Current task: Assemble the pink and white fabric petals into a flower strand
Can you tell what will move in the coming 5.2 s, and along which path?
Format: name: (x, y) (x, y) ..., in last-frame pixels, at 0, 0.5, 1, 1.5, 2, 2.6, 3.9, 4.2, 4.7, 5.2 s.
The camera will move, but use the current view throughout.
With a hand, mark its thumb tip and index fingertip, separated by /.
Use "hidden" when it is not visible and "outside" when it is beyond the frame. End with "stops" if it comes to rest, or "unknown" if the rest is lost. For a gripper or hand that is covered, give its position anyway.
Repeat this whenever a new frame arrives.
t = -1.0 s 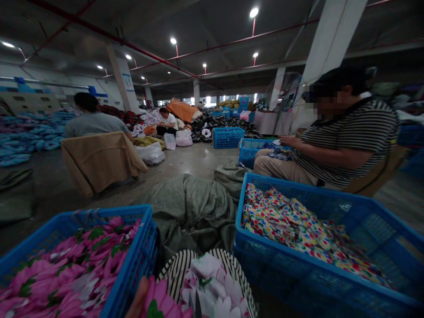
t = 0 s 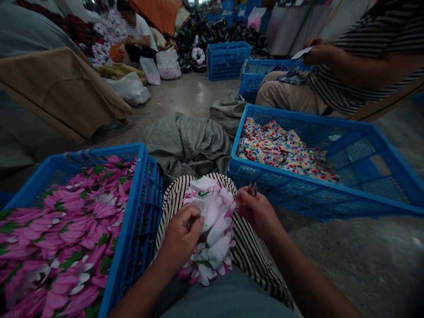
small metal thread snips: (252, 189) (221, 194) (214, 205) (232, 179) (205, 201) (206, 200) (217, 208) (217, 206) (218, 205) (231, 194)
pink and white fabric petal piece: (211, 219) (201, 214) (189, 221) (188, 226) (193, 225) (197, 227) (195, 212) (196, 211) (197, 213) (201, 216)
left hand: (204, 217)/(202, 227) (199, 206)/(198, 201) (189, 197)/(184, 198) (191, 202)/(187, 205) (192, 201)/(186, 203) (197, 203)/(192, 206) (188, 191)/(181, 193) (189, 192)/(181, 193) (190, 192)/(182, 193) (195, 195)/(189, 198)
right hand: (240, 191)/(239, 200) (204, 199)/(208, 203) (198, 210)/(202, 213) (220, 184)/(218, 193) (205, 207)/(207, 220) (207, 204)/(210, 218) (215, 210)/(211, 214) (214, 209)/(210, 213) (214, 208)/(209, 215) (226, 196)/(217, 199)

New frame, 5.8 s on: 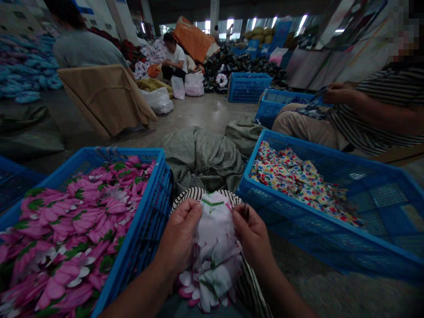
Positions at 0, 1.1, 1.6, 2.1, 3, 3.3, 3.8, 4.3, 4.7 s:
small metal thread snips: (246, 213) (237, 218) (246, 217) (230, 222) (245, 222) (243, 219) (244, 226) (241, 217) (236, 221)
pink and white fabric petal piece: (215, 224) (215, 233) (214, 242) (214, 248) (215, 239) (214, 233) (213, 230) (220, 236) (218, 234)
left hand: (204, 206)/(205, 213) (221, 268)/(226, 251) (212, 217)/(211, 217) (213, 218)/(211, 213) (210, 213)/(208, 209) (210, 210)/(210, 204) (215, 218)/(215, 213) (224, 227)/(223, 222) (218, 221)/(218, 216)
right hand: (233, 213)/(233, 216) (224, 227)/(224, 218) (236, 214)/(233, 210) (229, 228)/(225, 227) (238, 225)/(232, 222) (229, 224)/(232, 231) (228, 224)/(229, 224) (224, 220)/(227, 226) (236, 228)/(229, 225)

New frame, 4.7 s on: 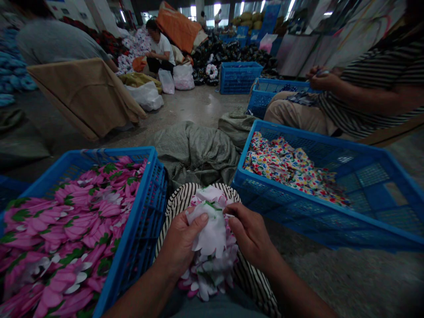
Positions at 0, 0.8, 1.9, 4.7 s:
small metal thread snips: (229, 213) (237, 221) (228, 204) (260, 202)
pink and white fabric petal piece: (211, 227) (209, 222) (211, 215) hidden
left hand: (211, 215)/(211, 210) (208, 209)/(208, 198) (212, 216)/(215, 210) (181, 249)/(176, 229)
right hand: (229, 220)/(222, 217) (223, 223)/(221, 212) (216, 203)/(215, 207) (251, 202)/(256, 213)

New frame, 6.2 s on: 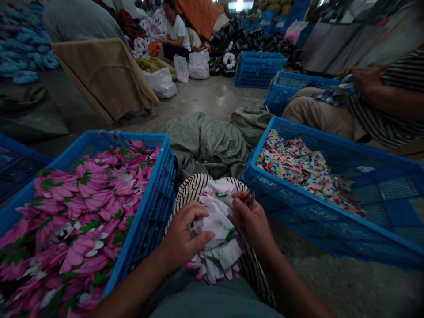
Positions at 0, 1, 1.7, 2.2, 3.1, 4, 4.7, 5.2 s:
small metal thread snips: (250, 201) (245, 210) (247, 214) (238, 213) (230, 212) (243, 219) (247, 201) (228, 217)
pink and white fabric petal piece: (215, 221) (220, 229) (216, 232) (220, 235) (220, 234) (223, 225) (215, 234) (217, 242)
left hand: (214, 231)/(213, 218) (215, 210)/(212, 217) (216, 209)/(216, 213) (224, 218)/(221, 225) (224, 218)/(221, 223) (220, 219)/(222, 223) (224, 218)/(221, 228) (227, 223)/(222, 231)
right hand: (232, 198)/(233, 197) (231, 214)/(235, 222) (231, 215)/(235, 219) (226, 210)/(227, 217) (229, 219)/(229, 231) (229, 220)/(229, 215) (236, 203)/(238, 212) (229, 218)/(236, 232)

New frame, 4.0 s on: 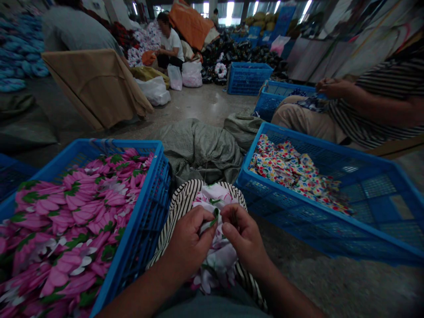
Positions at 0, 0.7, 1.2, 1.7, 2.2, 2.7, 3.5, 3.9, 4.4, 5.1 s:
small metal thread snips: (235, 224) (239, 206) (220, 223) (221, 221) (232, 219) (240, 214) (246, 208) (249, 205) (248, 209) (232, 207)
pink and white fabric petal piece: (215, 231) (208, 241) (210, 249) (210, 246) (212, 242) (208, 234) (218, 217) (216, 214) (222, 216) (217, 216)
left hand: (213, 225)/(215, 230) (216, 224)/(214, 234) (219, 229)/(215, 237) (219, 228)/(215, 239) (218, 225)/(220, 230) (209, 214)/(207, 223) (209, 208)/(209, 213) (208, 206)/(207, 209) (205, 210)/(202, 204) (220, 223)/(216, 228)
right hand: (221, 226)/(221, 220) (228, 209)/(230, 217) (221, 224)/(228, 238) (224, 217)/(231, 235) (220, 220)/(215, 219) (223, 217)/(221, 214) (236, 202)/(231, 208) (232, 208)/(233, 207) (231, 209)/(229, 209) (217, 205)/(221, 212)

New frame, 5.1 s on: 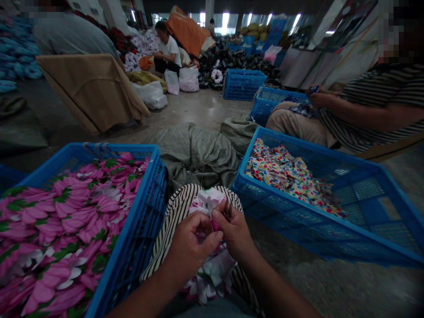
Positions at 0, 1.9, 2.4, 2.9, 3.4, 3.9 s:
small metal thread snips: (228, 211) (236, 185) (252, 205) (225, 209) (233, 205) (217, 204)
pink and white fabric petal piece: hidden (200, 213) (216, 221) (207, 209) (205, 216) (196, 231)
right hand: (213, 210)/(217, 217) (228, 183)/(229, 193) (240, 204)/(240, 209) (217, 213)/(215, 202) (216, 205)/(215, 207) (206, 208)/(209, 215)

